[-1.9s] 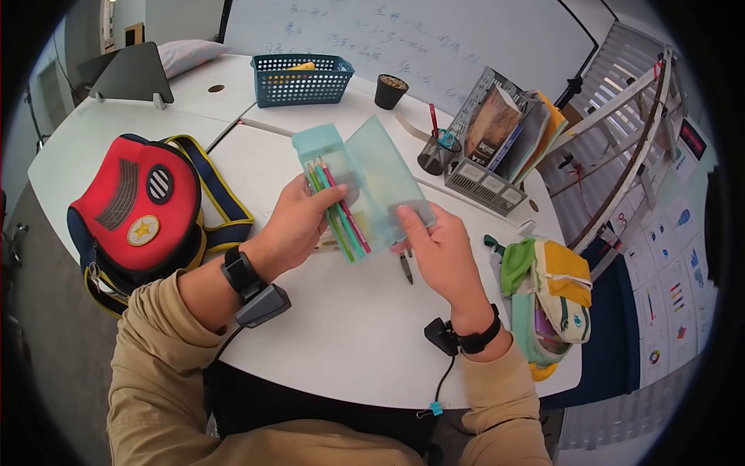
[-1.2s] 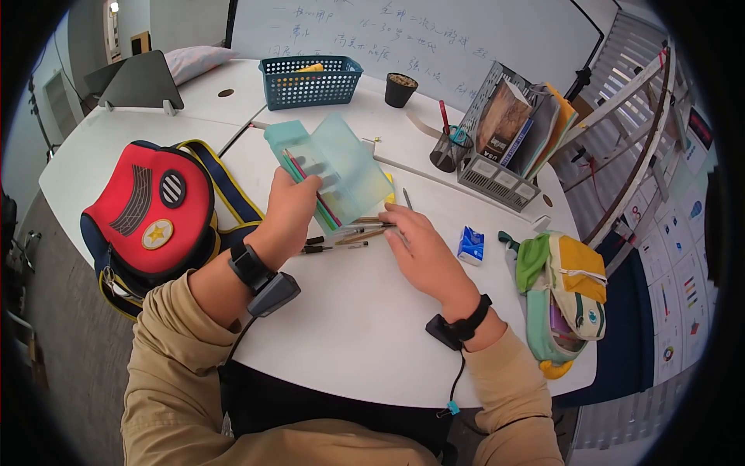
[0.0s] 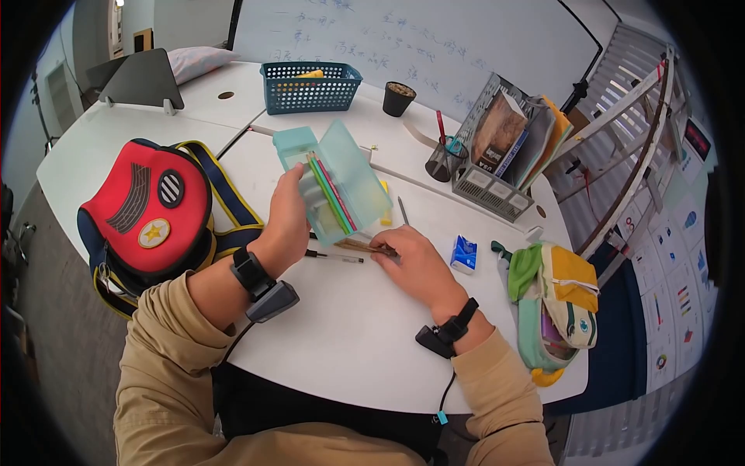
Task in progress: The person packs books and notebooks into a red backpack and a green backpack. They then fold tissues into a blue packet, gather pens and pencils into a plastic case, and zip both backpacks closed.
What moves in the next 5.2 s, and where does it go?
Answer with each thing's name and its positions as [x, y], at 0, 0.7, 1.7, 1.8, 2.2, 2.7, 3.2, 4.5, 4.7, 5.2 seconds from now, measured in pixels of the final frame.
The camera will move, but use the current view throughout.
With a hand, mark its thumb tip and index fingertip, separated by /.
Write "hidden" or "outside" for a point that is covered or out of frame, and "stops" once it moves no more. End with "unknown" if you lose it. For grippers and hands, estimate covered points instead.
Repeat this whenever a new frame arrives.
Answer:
translucent teal pencil case: [327, 184] [352, 207] [356, 205] [355, 205] [340, 190] [315, 170] [328, 180] [323, 182] [322, 180] [320, 176]
bunch of green and pink pencils: [332, 193] [357, 219] [361, 216] [360, 217] [343, 198] [323, 182] [334, 190] [327, 194] stops
bunch of plain wooden pencils: [362, 246] [370, 222] [354, 237] [351, 236] [338, 215] [318, 199] [327, 211] [324, 205] stops
thin gray pencil: [404, 212] [404, 212] [404, 212] [404, 212] [404, 212] [404, 212] [404, 212] [440, 209] [460, 177] [463, 144]
left hand: [299, 165]/[316, 169] [327, 178]/[352, 187] [351, 218]/[343, 191] [352, 216]/[342, 191] [334, 193]/[330, 176] [317, 173]/[311, 161] [328, 179]/[322, 167] [312, 187]/[313, 179] [313, 186]/[309, 179] [311, 183]/[307, 174]
right hand: [379, 257]/[377, 248] [380, 246]/[386, 229] [402, 224]/[418, 197] [400, 224]/[413, 202] [408, 219]/[412, 211] [391, 257]/[394, 245] [406, 244]/[409, 236] [435, 221]/[441, 219] [461, 182]/[468, 185] [474, 129]/[482, 132]

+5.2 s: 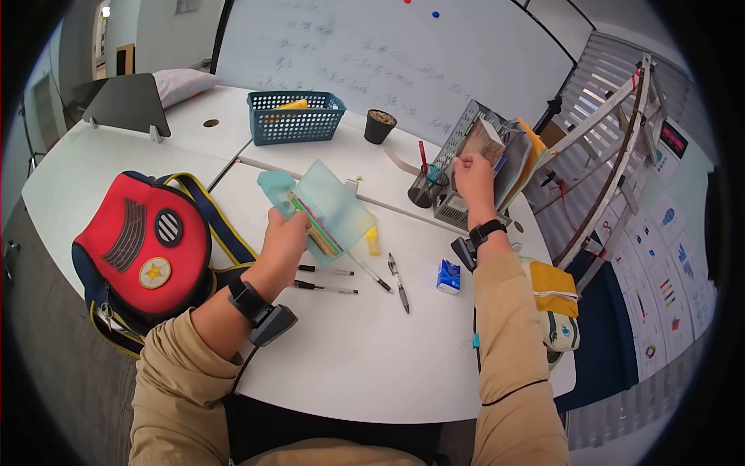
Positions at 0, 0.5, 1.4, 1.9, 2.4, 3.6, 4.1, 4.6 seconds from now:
translucent teal pencil case: [313, 212] [293, 197] [289, 194] [328, 224] [342, 232] stops
bunch of green and pink pencils: [318, 227] [304, 212] [298, 206] [335, 233] [343, 235] stops
bunch of plain wooden pencils: [318, 238] [300, 220] [293, 215] [329, 247] hidden [339, 246] stops
pair of black-capped pens: [324, 280] [324, 280] [336, 299] [350, 231] [333, 245] [333, 252] [332, 243] [332, 241]
left hand: [305, 220]/[300, 209] [270, 190]/[281, 188] [257, 185]/[271, 184] [297, 206]/[318, 205] [318, 215]/[346, 217] [321, 219]/[344, 219] [333, 244]/[339, 227] [337, 240]/[337, 225]
right hand: [455, 158]/[462, 160] [354, 293]/[350, 268] [364, 303]/[359, 294] [366, 262]/[373, 244] [350, 274]/[362, 252] [352, 278]/[346, 272] [355, 280]/[344, 269] [360, 280]/[354, 272]

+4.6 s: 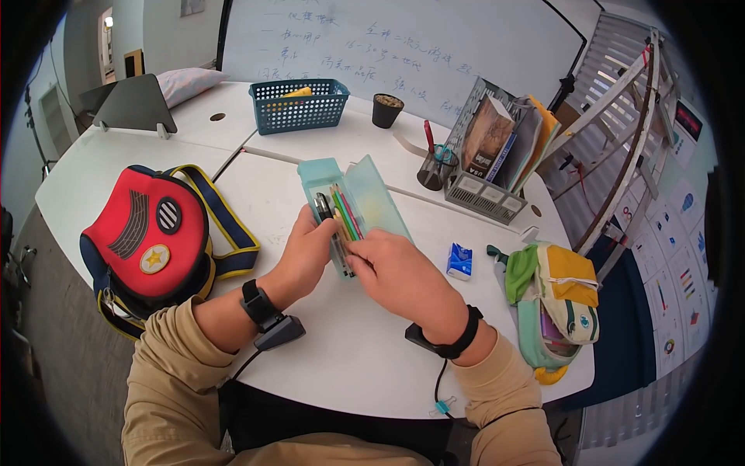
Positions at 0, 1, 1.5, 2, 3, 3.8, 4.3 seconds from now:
translucent teal pencil case: [345, 212] [317, 198] [338, 214] [357, 231] [315, 196] [340, 219] [347, 228]
bunch of green and pink pencils: [347, 214] [325, 209] [344, 225] [337, 218] [322, 205] [347, 232] [352, 240]
bunch of plain wooden pencils: [341, 225] [322, 223] [340, 240] [367, 277] [321, 220] [341, 244] [349, 257]
pair of black-capped pens: [329, 223] [302, 209] [324, 224] [349, 237] [296, 198] [329, 230] [336, 233]
black retractable pen: hidden [404, 268] [400, 216] [362, 236] [324, 204] [350, 229] [357, 243]
clear pen with black grip: [362, 253] [362, 253] [362, 253] [362, 253] [362, 253] [375, 214] [348, 231]
left hand: [334, 221]/[336, 207] [321, 205]/[308, 191] [338, 222]/[330, 205] [363, 253]/[359, 222] [304, 200]/[307, 189] [319, 201]/[338, 205] [324, 207]/[354, 209]
right hand: [354, 261]/[349, 254] [404, 268]/[412, 258] [398, 224]/[408, 207] [365, 241]/[373, 230] [389, 247]/[395, 241] [387, 239]/[393, 216] [365, 244]/[370, 230]

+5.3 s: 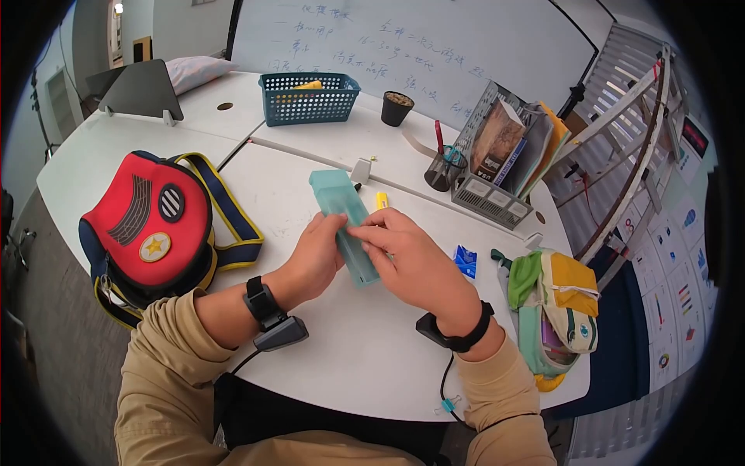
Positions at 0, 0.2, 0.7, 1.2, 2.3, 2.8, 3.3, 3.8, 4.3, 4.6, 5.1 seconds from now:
translucent teal pencil case: [347, 226] [346, 229] [348, 226] [354, 264] [361, 265] stops
black marker: [357, 188] [357, 188] [357, 188] [357, 188] [384, 190] [435, 218] [571, 216] [595, 307] [589, 287] hidden hidden
yellow highlighter: [382, 204] [382, 204] [382, 204] [382, 204] [442, 215] [395, 207] [572, 193] [588, 303] hidden hidden hidden
left hand: [340, 214]/[356, 217] [343, 218]/[357, 220] [339, 218]/[348, 216] [359, 250]/[346, 245] [332, 200]/[330, 194] [368, 232]/[366, 221] [357, 223]/[358, 209] [358, 231]/[361, 214] stops
right hand: [370, 246]/[356, 232] [369, 249]/[358, 234] [355, 262]/[387, 231] [393, 239]/[389, 224] [405, 220]/[406, 217] [378, 213]/[363, 220] [524, 204]/[523, 196] [587, 308]/[584, 296] [584, 289]/[588, 281] [566, 281]/[575, 273] [577, 276]/[577, 277]

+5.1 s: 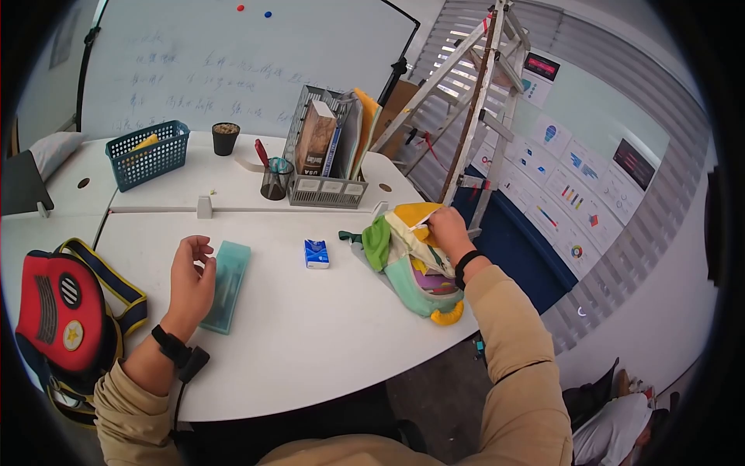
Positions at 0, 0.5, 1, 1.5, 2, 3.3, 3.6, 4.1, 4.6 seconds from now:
blue tissue packet: [317, 254] [317, 254] [314, 249] [291, 155] [284, 162] stops
right hand: [430, 223]/[431, 224] [427, 225]/[426, 223] [311, 261]/[332, 245] [291, 161]/[302, 147] [296, 160]/[297, 149] [413, 243]/[412, 233] [415, 237]/[414, 229] [426, 226]/[430, 228] [435, 219]/[433, 223]

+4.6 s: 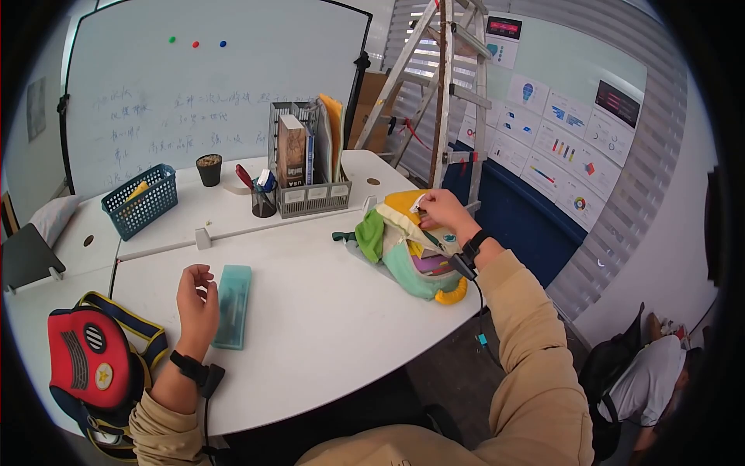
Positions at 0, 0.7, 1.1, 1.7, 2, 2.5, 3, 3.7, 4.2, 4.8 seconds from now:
green and yellow backpack: [410, 245] [371, 267] [349, 280] [361, 279] [355, 272] [343, 270] stops
left hand: [211, 286]/[208, 271] [295, 300]/[289, 282] [341, 276]/[346, 291] [334, 286]/[331, 295] [308, 264]/[311, 268] [326, 293]/[318, 287] [330, 301]/[322, 300] [323, 302]/[307, 280] [311, 293]/[316, 301] [315, 289]/[318, 305]
right hand: [420, 202]/[419, 206] [367, 238]/[371, 241] [351, 268]/[357, 263] [379, 219]/[385, 219] [382, 216]/[385, 217] [361, 323]/[344, 289] [367, 300]/[344, 273] [332, 310]/[333, 302] stops

